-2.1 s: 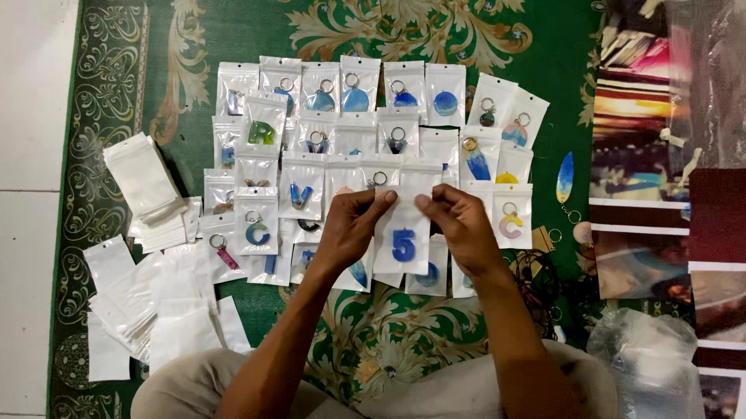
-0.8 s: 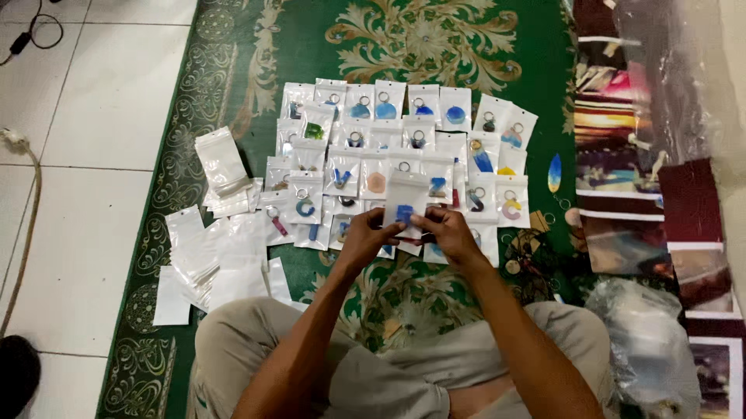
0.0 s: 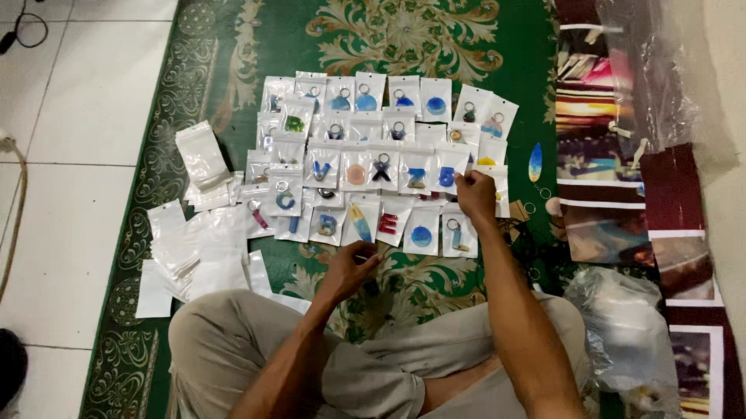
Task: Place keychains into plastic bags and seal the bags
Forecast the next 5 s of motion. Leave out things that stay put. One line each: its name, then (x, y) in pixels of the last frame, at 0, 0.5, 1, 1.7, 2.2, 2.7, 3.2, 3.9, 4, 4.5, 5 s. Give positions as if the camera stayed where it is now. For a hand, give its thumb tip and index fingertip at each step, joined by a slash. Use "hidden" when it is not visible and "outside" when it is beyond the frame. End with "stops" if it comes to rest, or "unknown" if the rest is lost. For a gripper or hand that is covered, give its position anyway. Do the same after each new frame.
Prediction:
white zip bag: (202, 152) (202, 152) (202, 152) (203, 161) (276, 166) (416, 249) (420, 267) (411, 255) stops
round pink keychain: (554, 206) (554, 206) (554, 206) (554, 206) (554, 206) (554, 206) (554, 206) (558, 203) (558, 201) (558, 201) (500, 217)
left hand: (384, 255)/(377, 249) (381, 249)/(376, 243) (258, 193)/(255, 192) (224, 186)/(218, 179) (276, 178)/(260, 177) (419, 250)/(401, 261) (429, 259)/(423, 261) (425, 247)/(414, 253) stops
right hand: (455, 175)/(457, 182) (418, 183)/(421, 177) (283, 203)/(288, 201) (221, 169)/(232, 171) (297, 192)/(303, 192) (436, 239)/(437, 232) (437, 244)/(438, 248) (550, 216)/(551, 207) (551, 219)/(552, 206) (540, 221)/(561, 199) (508, 229)/(513, 206)

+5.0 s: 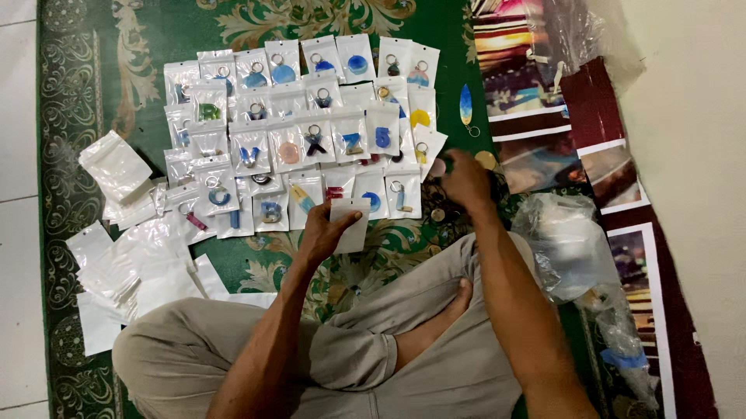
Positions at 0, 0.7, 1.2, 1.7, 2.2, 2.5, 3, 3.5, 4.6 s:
white zip bag: (350, 225) (350, 225) (347, 225) (347, 223) (339, 226) (329, 221) (316, 214) (305, 211) (312, 212)
round pink keychain: (437, 168) (437, 167) (437, 167) (437, 167) (449, 171) (416, 165) (354, 192) (328, 198) (342, 204)
bag with yellow and pink letter C keychain: (427, 148) (422, 146) (429, 127) (425, 122) stops
left hand: (363, 215)/(355, 218) (360, 216)/(356, 218) (357, 216)/(353, 217) (359, 214)/(354, 216) (354, 208)/(349, 207) (344, 206)/(341, 196) (339, 207)/(332, 187) (328, 197)/(314, 187) (340, 205)/(326, 193)
right hand: (445, 177)/(446, 154) (423, 155)/(436, 140) (452, 129)/(445, 120) (439, 141)/(449, 132) (447, 172)/(454, 162) (422, 166)/(424, 158) (357, 190)/(362, 183) (426, 206)/(437, 176) (398, 181)/(406, 170)

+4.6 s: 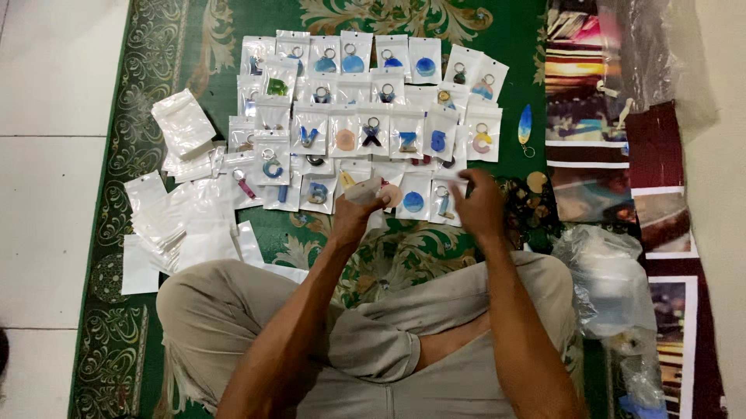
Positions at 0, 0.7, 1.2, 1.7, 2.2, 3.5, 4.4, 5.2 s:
white zip bag: (366, 198) (364, 200) (364, 199) (365, 193) (368, 192) (367, 193) (371, 194) (386, 222)
left hand: (391, 197)/(378, 183) (389, 190)/(379, 177) (390, 190)/(376, 179) (392, 195)/(380, 180) (392, 194)/(381, 180) (397, 196)/(382, 184) (389, 186)/(387, 179) (399, 176)/(387, 194)
right hand: (450, 184)/(459, 175) (396, 197)/(398, 180) (401, 191)/(398, 179) (398, 194)/(390, 180) (400, 194)/(402, 181) (394, 197)/(393, 190) (403, 192)/(408, 174) (397, 198)/(396, 195)

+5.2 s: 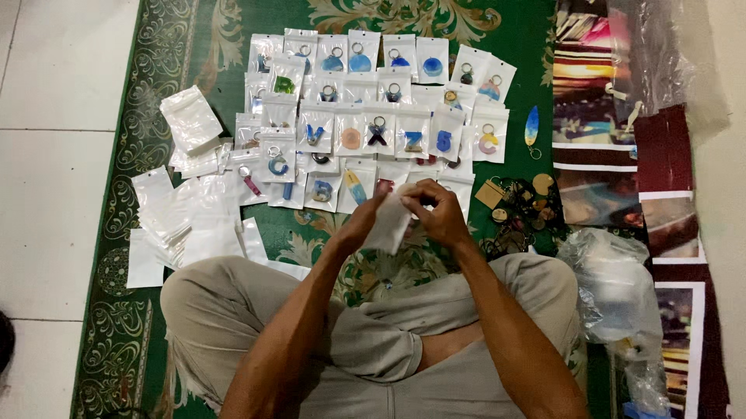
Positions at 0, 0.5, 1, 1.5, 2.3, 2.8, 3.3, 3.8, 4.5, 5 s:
white zip bag: (390, 221) (388, 220) (394, 202) (396, 203) (397, 207) (400, 209) (395, 189) (399, 187) (401, 184) (394, 183)
left hand: (405, 176)/(392, 194) (401, 210)/(398, 207) (404, 217)/(393, 176) (407, 216)/(395, 184) (401, 225)/(396, 193) (401, 230)/(399, 187) (411, 209)/(398, 186) (403, 203)/(392, 194) (404, 204)/(395, 193) (385, 201)/(382, 202)
right hand: (401, 198)/(401, 195) (404, 202)/(404, 206) (401, 197)/(406, 203) (402, 201)/(412, 207) (404, 200)/(404, 208) (401, 208)/(406, 213) (400, 198)/(417, 207) (394, 202)/(406, 212) (395, 202)/(410, 211) (392, 203)/(400, 204)

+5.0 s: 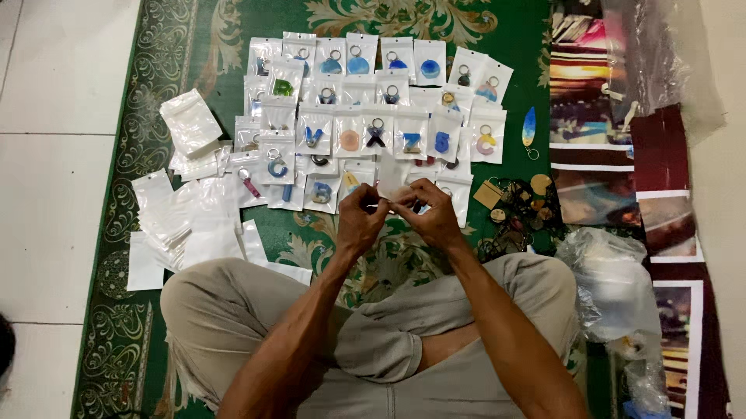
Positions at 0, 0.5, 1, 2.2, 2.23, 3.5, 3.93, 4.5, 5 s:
white zip bag: (393, 183) (391, 182) (401, 193) hidden hidden (397, 213) (398, 208) (399, 200) (396, 201)
left hand: (384, 201)/(381, 202) (387, 201)/(383, 203) (396, 205)/(391, 211) (405, 236)/(417, 195) (405, 236)/(417, 196) (385, 221)/(398, 192) (404, 238)/(414, 194) (392, 194)/(375, 190) (387, 199)/(385, 195)
right hand: (391, 202)/(399, 204) (399, 198)/(400, 200) (402, 202)/(408, 203) (397, 218)/(404, 206) (399, 217)/(404, 208) (391, 214)/(398, 212) (398, 219)/(400, 215) (391, 208)/(400, 201) (404, 204)/(403, 205)

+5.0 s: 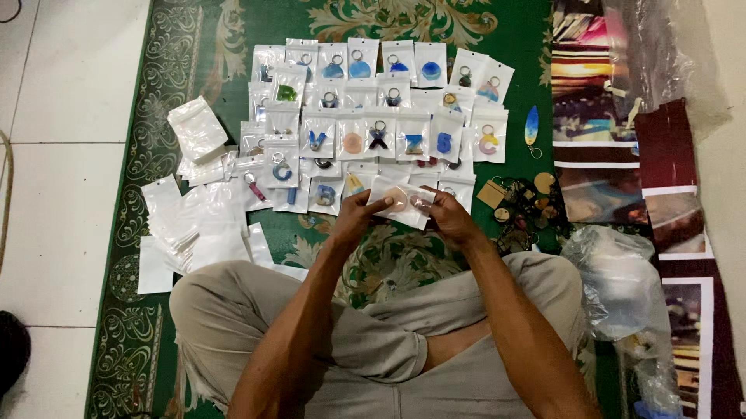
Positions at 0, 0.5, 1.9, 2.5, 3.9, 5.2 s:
white zip bag: (401, 203) (402, 206) (405, 198) (391, 189) (406, 220) (398, 223)
round pink keychain: (395, 199) (392, 205) (398, 195) (375, 192) (409, 232) (398, 237)
left hand: (392, 201)/(390, 197) (394, 205)/(393, 202) (391, 203)/(392, 201) (389, 199)/(381, 193) (394, 198)/(398, 209) (399, 200)/(396, 210)
right hand: (409, 205)/(407, 205) (400, 219)/(404, 210) (409, 210)/(409, 198) (432, 181)/(416, 187) (406, 197)/(420, 211) (402, 202)/(409, 210)

